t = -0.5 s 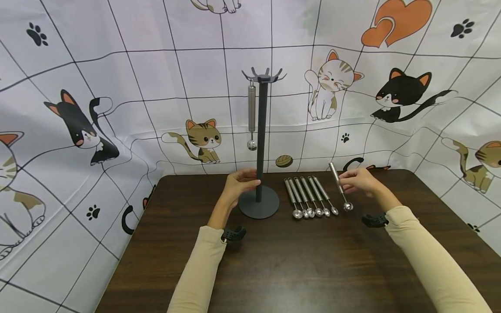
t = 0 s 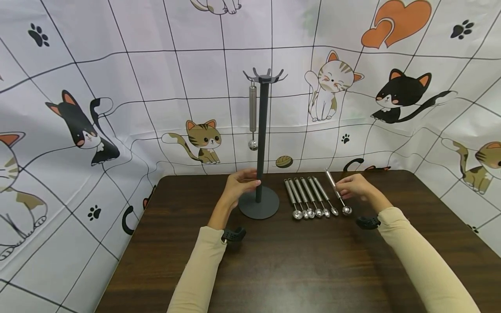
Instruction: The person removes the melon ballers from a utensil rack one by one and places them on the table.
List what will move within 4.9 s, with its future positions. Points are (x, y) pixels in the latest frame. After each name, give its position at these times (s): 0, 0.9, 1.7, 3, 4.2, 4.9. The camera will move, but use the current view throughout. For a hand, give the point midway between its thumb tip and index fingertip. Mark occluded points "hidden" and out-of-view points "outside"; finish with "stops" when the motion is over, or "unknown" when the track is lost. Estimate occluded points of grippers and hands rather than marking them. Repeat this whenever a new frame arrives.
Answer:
right hand: (332, 186) (327, 191) (327, 192) (267, 122) (252, 117) (254, 121)

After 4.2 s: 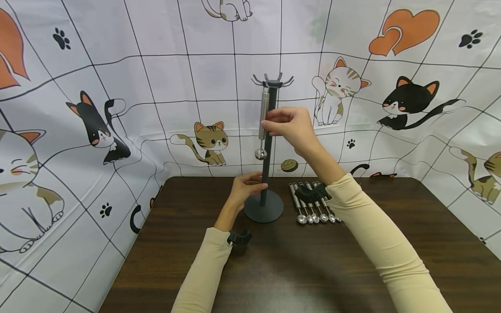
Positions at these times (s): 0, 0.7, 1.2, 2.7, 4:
steel melon baller: (263, 124) (265, 127) (298, 148) (350, 195) (345, 200)
right hand: (260, 121) (263, 125) (295, 144) (344, 187) (339, 194)

